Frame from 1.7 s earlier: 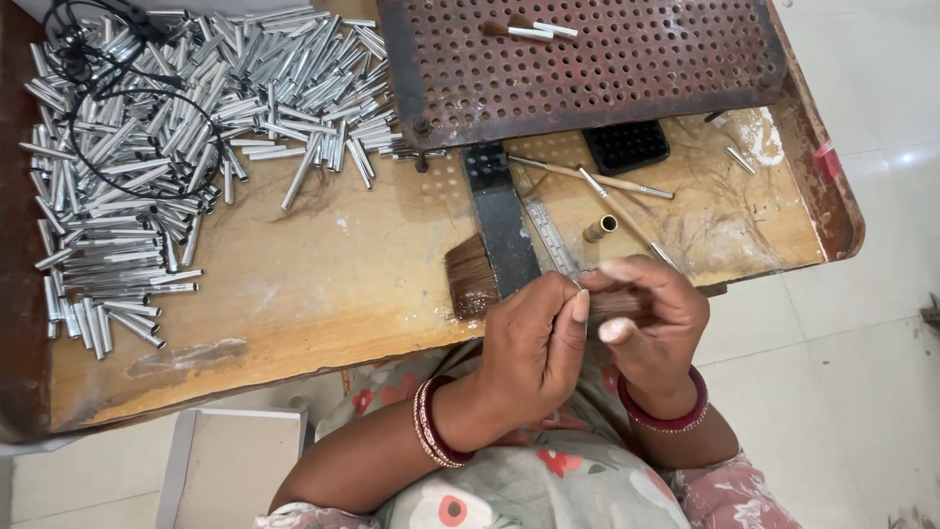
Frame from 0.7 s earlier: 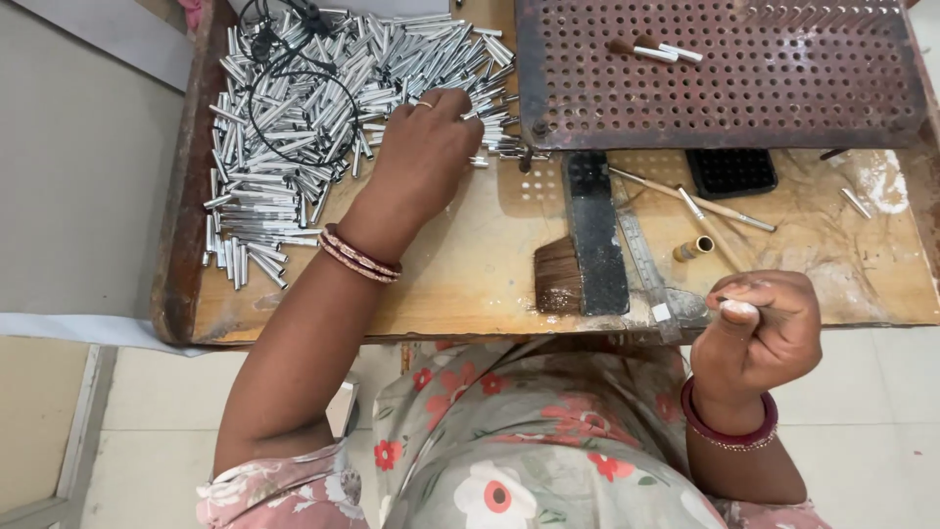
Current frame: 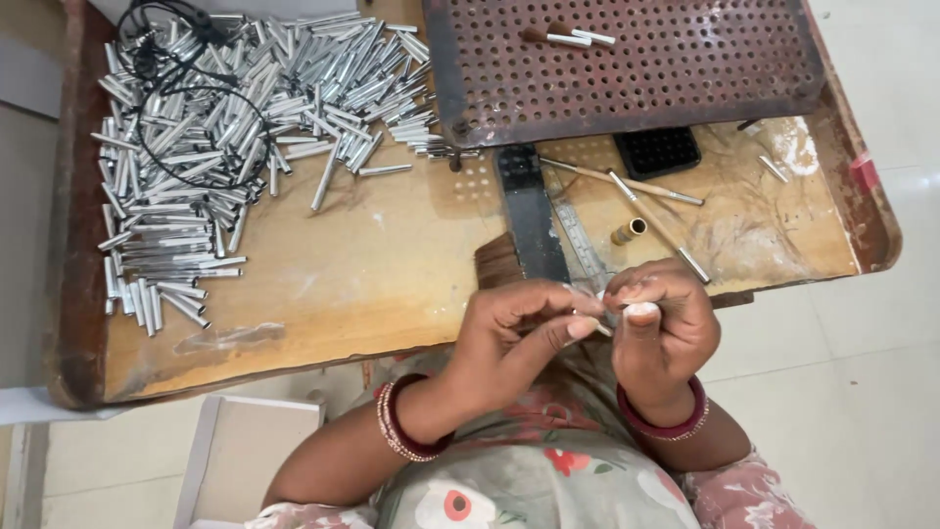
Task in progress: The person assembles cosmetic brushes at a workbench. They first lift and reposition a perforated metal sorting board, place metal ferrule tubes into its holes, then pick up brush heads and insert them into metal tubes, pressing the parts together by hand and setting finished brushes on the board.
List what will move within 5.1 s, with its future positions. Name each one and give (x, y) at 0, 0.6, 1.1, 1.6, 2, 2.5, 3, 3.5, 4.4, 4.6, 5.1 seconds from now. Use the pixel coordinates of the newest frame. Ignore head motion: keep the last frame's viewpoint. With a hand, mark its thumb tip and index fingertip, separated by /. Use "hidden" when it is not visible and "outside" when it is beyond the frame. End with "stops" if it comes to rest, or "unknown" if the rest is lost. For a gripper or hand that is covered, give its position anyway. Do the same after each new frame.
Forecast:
wooden rod with metal ends: (658, 226) (658, 226) (658, 226) (658, 226) (658, 226) (646, 213) (598, 312) (654, 278) (648, 223) stops
silver ferrule tube: (593, 322) (581, 314) (581, 324) (571, 325) (583, 328) (517, 285) (512, 273) (521, 283) (575, 337) (573, 341) (583, 332)
tuft of brown bristles: (615, 309) (606, 320) (603, 332) hidden hidden hidden hidden (502, 275) hidden hidden (577, 318)
left hand: (578, 321)/(596, 301) (564, 316)/(566, 299) (559, 326)/(563, 311) (559, 329)/(559, 315) (573, 338)/(572, 324) (519, 294)/(518, 286) (506, 279)/(509, 271) (524, 289)/(510, 290) (546, 316)/(548, 318) (541, 311)/(543, 320) (579, 343)/(573, 337)
right hand: (641, 304)/(638, 292) (630, 312)/(622, 303) (599, 336)/(613, 319) (613, 343)/(622, 302) (612, 389)/(620, 293) (659, 218)/(676, 208) (606, 315)/(620, 305) (642, 273)/(649, 265) (579, 353)/(590, 332) (578, 356)/(590, 337) (578, 358)/(591, 342)

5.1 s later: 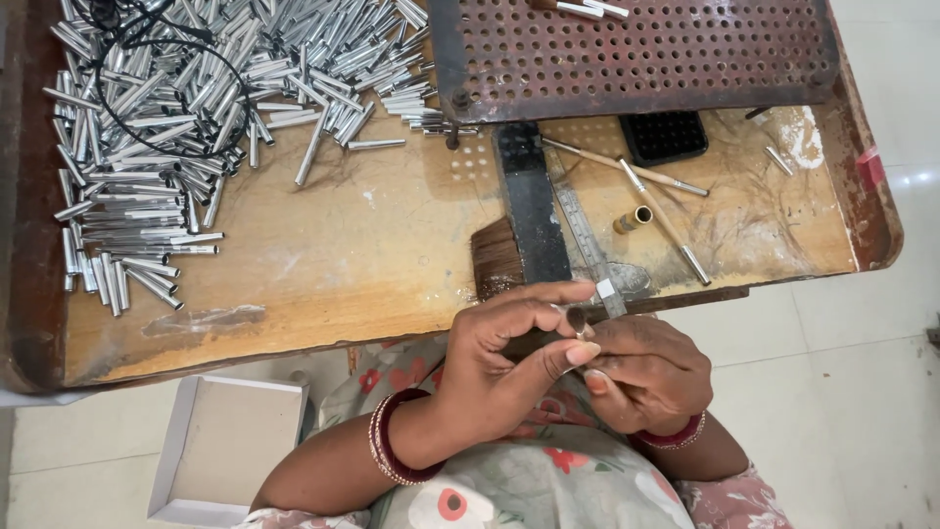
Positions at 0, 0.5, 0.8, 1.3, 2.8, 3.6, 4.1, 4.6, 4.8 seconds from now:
small brass cup: (633, 219) (633, 219) (633, 219) (633, 219) (633, 219) (633, 219) (633, 219) (628, 232) (621, 239)
steel ruler: (579, 228) (572, 228) (574, 223) (652, 261) stops
silver ferrule tube: (589, 341) (649, 325) (634, 332) (661, 255) hidden (589, 36) stops
tuft of brown bristles: (576, 319) (637, 305) (621, 313) (635, 235) (557, 52) stops
tuft of brown bristles: hidden hidden hidden hidden (526, 280) (549, 306) (586, 327) (642, 226) (630, 233)
left hand: (585, 353)/(577, 345) (582, 386)/(563, 358) (587, 378)/(569, 354) (585, 388)/(570, 366) (471, 299)/(467, 280) (530, 310)/(531, 328) (588, 333)/(570, 351) (631, 257)/(635, 163) (619, 243)/(634, 173)
right hand: (580, 364)/(594, 349) (659, 325)/(669, 317) (645, 328)/(644, 321) (671, 256)/(689, 237) (533, 281)/(541, 274) (653, 302)/(658, 300) (590, 351)/(599, 330) (653, 221)/(653, 221) (642, 229)/(642, 230)

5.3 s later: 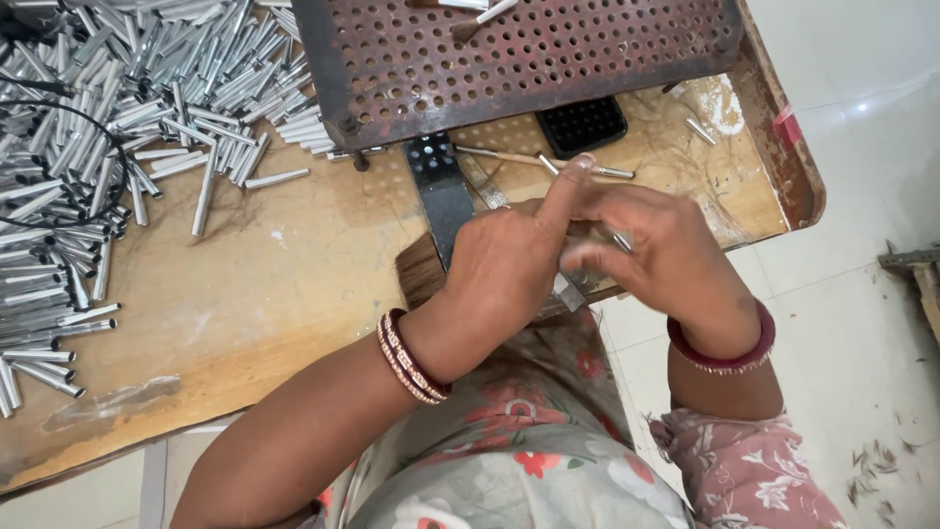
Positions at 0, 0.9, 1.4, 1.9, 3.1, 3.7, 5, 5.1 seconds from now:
small brass cup: (573, 232) (592, 229) (589, 235) (589, 220) (568, 227) stops
silver ferrule tube: (278, 178) (278, 178) (278, 178) (278, 178) (278, 178) hidden (531, 333) (531, 335)
tuft of brown bristles: hidden hidden hidden hidden (582, 320) (624, 300) (562, 333) (561, 335)
left hand: (559, 244)/(581, 157) (405, 272)/(398, 271) (400, 279)/(386, 270) (402, 274)/(383, 258) (549, 319)/(544, 323) (345, 202)/(349, 175) (513, 343)/(513, 324) (513, 344)/(512, 326)
right hand: (573, 257)/(577, 209) (578, 240)/(600, 218) (565, 243)/(588, 223) (559, 238)/(585, 213) (581, 337)/(581, 291) (618, 304)/(620, 284) (586, 334)/(573, 317) (580, 336)/(572, 319)

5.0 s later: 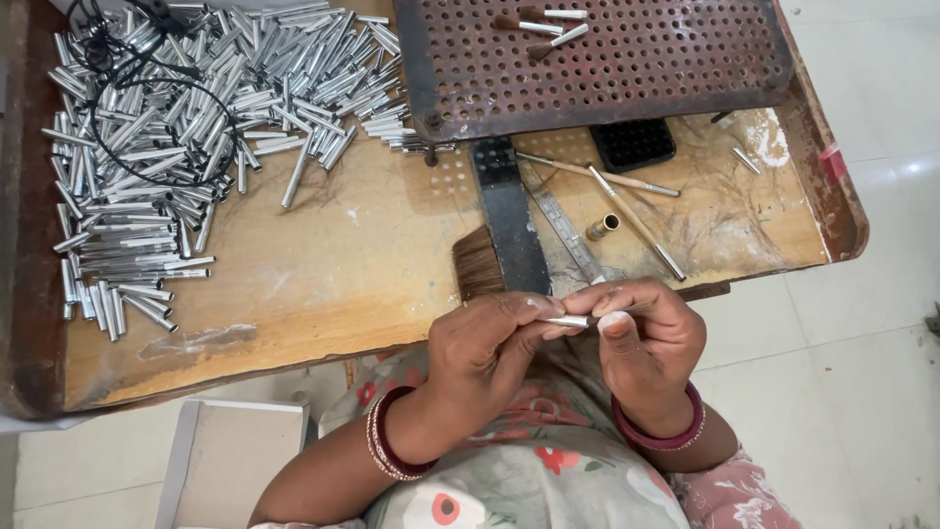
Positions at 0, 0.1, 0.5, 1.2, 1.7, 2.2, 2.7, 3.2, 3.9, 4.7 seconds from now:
wooden rod with metal ends: (636, 222) (636, 222) (636, 222) (636, 222) (636, 222) (636, 222) (625, 285) (567, 309) (616, 218) (616, 218)
silver ferrule tube: (566, 320) (566, 322) (565, 328) (558, 327) (570, 346) (547, 314) (468, 272) (489, 286) (571, 339) (555, 349)
tuft of brown bristles: (595, 320) (593, 323) hidden hidden hidden hidden hidden (463, 269) (551, 326) (585, 318)
left hand: (549, 324)/(550, 306) (550, 326)/(549, 308) (546, 331)/(548, 318) (548, 333)/(543, 319) (552, 350)/(554, 333) (540, 325)/(546, 309) (470, 281)/(473, 273) (492, 292)/(488, 290) (555, 341)/(554, 318) (535, 330)/(542, 327)
right hand: (617, 320)/(605, 308) (612, 322)/(604, 311) (584, 336)/(598, 318) (613, 415)/(611, 293) (587, 370)/(589, 318) (558, 326)/(577, 309) (616, 278)/(639, 269) (572, 315)/(585, 308) (565, 350)/(577, 326) (558, 359)/(569, 340)

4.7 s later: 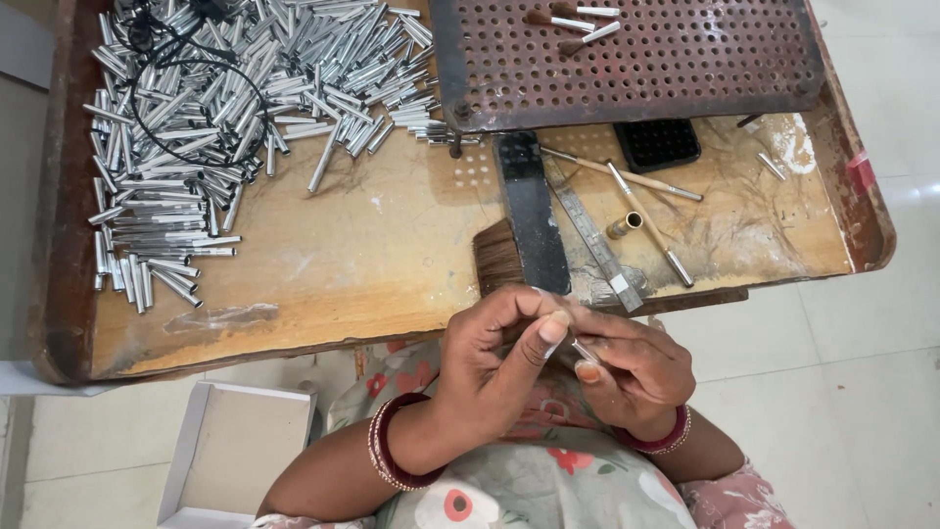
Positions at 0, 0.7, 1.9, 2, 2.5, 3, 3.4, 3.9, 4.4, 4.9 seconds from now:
silver ferrule tube: (583, 351) (635, 327) (631, 32) stops
tuft of brown bristles: (606, 319) (628, 313) hidden hidden hidden hidden hidden hidden (602, 12) (602, 12)
tuft of brown bristles: hidden hidden hidden hidden hidden (488, 292) (548, 299) (577, 312) (632, 229) hidden
left hand: (560, 331)/(565, 329) (600, 371)/(592, 334) (470, 290)/(467, 245) (420, 292)/(414, 225) (418, 280)/(399, 238) (485, 309)/(479, 288) (505, 306)/(489, 281) (573, 318)/(568, 324) (623, 271)/(635, 166) (604, 251)/(632, 162)
right hand: (577, 362)/(588, 343) (621, 351)/(645, 342) (668, 136)/(682, 116) (601, 191)/(620, 166) (500, 298)/(503, 286) (501, 290)/(511, 283) (565, 298)/(578, 290) (584, 327)/(593, 308) (647, 219)/(648, 220) (612, 260)/(637, 201)

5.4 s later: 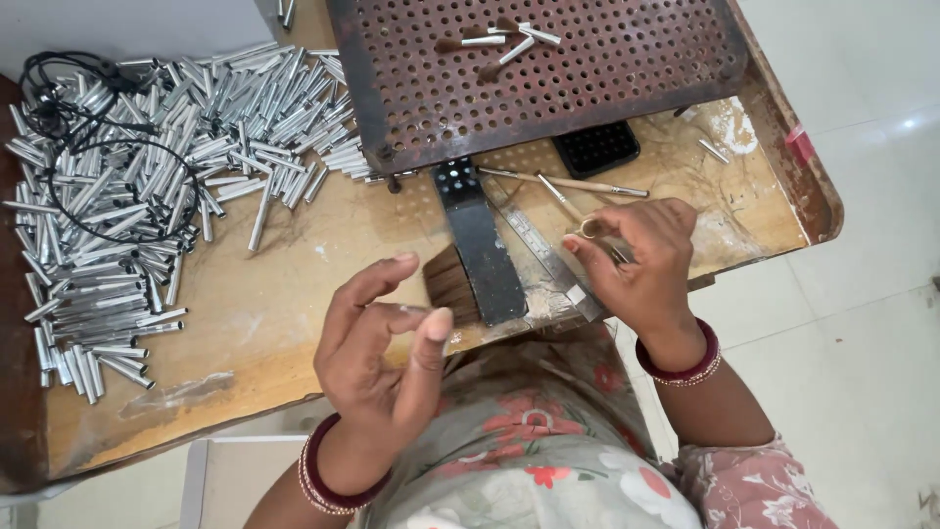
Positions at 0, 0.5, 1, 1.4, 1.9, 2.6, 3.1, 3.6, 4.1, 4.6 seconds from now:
small brass cup: (598, 231) (593, 230) (587, 227) (562, 229) stops
silver ferrule tube: hidden hidden hidden hidden hidden hidden hidden (474, 253) (536, 319) (524, 326)
tuft of brown bristles: hidden hidden (577, 219) (576, 218) (569, 288) (554, 311) (591, 295) (575, 302) (558, 309) (547, 323)
left hand: (439, 310)/(426, 309) (406, 272)/(396, 273) (409, 272)/(391, 265) (440, 293)/(423, 280) (530, 295)/(535, 282) (531, 309)/(531, 310) (307, 178)/(312, 169) (428, 278)/(467, 222) (522, 334)/(522, 320) (497, 328)/(505, 315)
right hand: (562, 244)/(586, 224) (562, 240)/(583, 221) (555, 240)/(578, 217) (567, 223)/(580, 219) (602, 286)/(600, 271) (559, 310)/(573, 296) (607, 290)/(614, 281) (593, 304)/(597, 288) (572, 309)/(571, 294) (565, 319)/(561, 309)

